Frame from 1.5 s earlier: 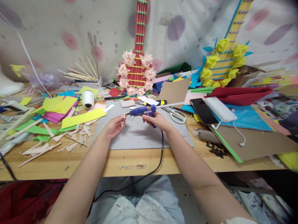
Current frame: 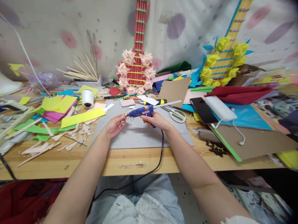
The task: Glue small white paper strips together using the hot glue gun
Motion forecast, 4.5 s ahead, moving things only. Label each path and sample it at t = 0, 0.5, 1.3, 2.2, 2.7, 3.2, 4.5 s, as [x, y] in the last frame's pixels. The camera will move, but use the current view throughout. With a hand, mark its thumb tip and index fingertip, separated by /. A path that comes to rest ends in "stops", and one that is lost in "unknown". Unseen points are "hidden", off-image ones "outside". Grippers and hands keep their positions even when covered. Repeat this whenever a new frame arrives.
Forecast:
blue hot glue gun: [142, 111] [142, 112] [143, 111] [144, 111] [142, 112] [158, 103] [160, 107]
small rolled white paper piece: [125, 116] [125, 115] [125, 116] [125, 116] [125, 116] [125, 115] [132, 118]
left hand: [125, 117]/[128, 114] [125, 117]/[127, 115] [125, 117]/[126, 115] [125, 117]/[127, 115] [126, 117]/[128, 114] [125, 116]/[127, 114] [134, 119]/[129, 114]
right hand: [141, 116]/[145, 122] [141, 116]/[145, 121] [142, 115]/[146, 120] [142, 116]/[146, 120] [141, 117]/[145, 122] [155, 107]/[156, 112] [131, 117]/[134, 119]

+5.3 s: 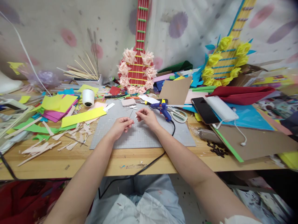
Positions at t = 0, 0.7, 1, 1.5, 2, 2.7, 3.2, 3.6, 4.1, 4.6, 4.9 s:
small rolled white paper piece: [132, 121] [131, 120] [132, 120] [130, 122] [129, 119] [130, 108] hidden hidden hidden hidden hidden
left hand: [135, 120]/[133, 123] [134, 121]/[132, 123] [134, 121]/[132, 124] [133, 120]/[132, 123] [131, 118]/[130, 121] [128, 109]/[128, 109] [123, 105]/[122, 104] [120, 113]/[117, 110] [110, 112]/[107, 111] [110, 114]/[109, 111] [112, 112]/[113, 111]
right hand: [135, 112]/[138, 114] [140, 109]/[142, 114] [134, 115]/[141, 112] [138, 116]/[141, 112] [137, 116]/[140, 112] [141, 114]/[142, 117] [140, 114]/[141, 120] [139, 112]/[142, 115] [128, 113]/[128, 113] [137, 110]/[135, 107] [139, 107]/[135, 105]

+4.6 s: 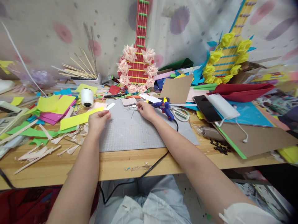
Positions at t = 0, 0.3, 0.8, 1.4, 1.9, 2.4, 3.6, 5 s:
white paper strip: [110, 106] [110, 106] [110, 106] [110, 106] [110, 106] [111, 106] [120, 109] [126, 113]
white paper strip: hidden hidden hidden hidden hidden hidden [124, 111] [148, 120]
left hand: [111, 114]/[109, 111] [114, 113]/[114, 111] [119, 118]/[114, 113] [114, 116]/[115, 110] [115, 113]/[110, 106] [107, 112]/[106, 107] [119, 109]/[117, 106] [123, 116]/[117, 110]
right hand: [139, 109]/[136, 106] [140, 106]/[137, 105] [143, 114]/[140, 111] [151, 118]/[151, 118] [168, 118]/[172, 117] [159, 111]/[162, 108] [163, 115]/[169, 113] [144, 117]/[141, 113]

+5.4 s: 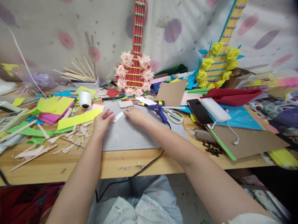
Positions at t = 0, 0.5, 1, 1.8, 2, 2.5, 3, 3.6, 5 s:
left hand: [115, 115]/[112, 111] [112, 114]/[111, 115] [126, 122]/[115, 116] [123, 119]/[115, 113] [120, 117]/[112, 111] [120, 115]/[111, 112] [121, 115]/[113, 113] [124, 117]/[117, 113] [129, 113]/[128, 115]
right hand: [128, 115]/[126, 116] [126, 114]/[124, 114] [121, 118]/[121, 122] [125, 120]/[126, 119] [123, 121]/[124, 120] [124, 115]/[123, 115] [123, 115]/[123, 115] [128, 115]/[125, 114] [144, 120]/[145, 120]

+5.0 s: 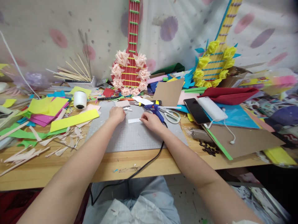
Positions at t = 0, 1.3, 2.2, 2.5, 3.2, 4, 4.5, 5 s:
blue hot glue gun: [154, 108] [154, 108] [153, 108] [152, 109] [150, 111] [144, 115] stops
left hand: [126, 114]/[124, 115] [120, 109]/[123, 109] [122, 116]/[123, 114] [125, 118]/[129, 117] [126, 118]/[128, 118] [128, 119]/[128, 121] stops
right hand: [141, 120]/[141, 120] [141, 119]/[140, 119] [150, 117]/[155, 121] [150, 113]/[153, 112] [146, 114]/[148, 119] [142, 119]/[143, 119] stops

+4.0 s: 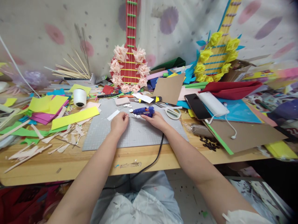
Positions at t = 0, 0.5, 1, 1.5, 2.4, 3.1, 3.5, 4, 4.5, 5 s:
blue hot glue gun: [144, 111] [144, 112] [145, 110] [146, 110] [150, 104] stops
left hand: [128, 115]/[128, 118] [128, 115]/[128, 118] [128, 115]/[128, 118] [128, 115]/[128, 118] [120, 112]/[123, 112] [120, 111]/[122, 112] [127, 113]/[127, 110] [127, 113]/[128, 112] stops
right hand: [142, 115]/[143, 115] [142, 116]/[142, 115] [142, 115]/[144, 115] [143, 114]/[144, 114] [154, 115]/[159, 114] [138, 116]/[137, 113] stops

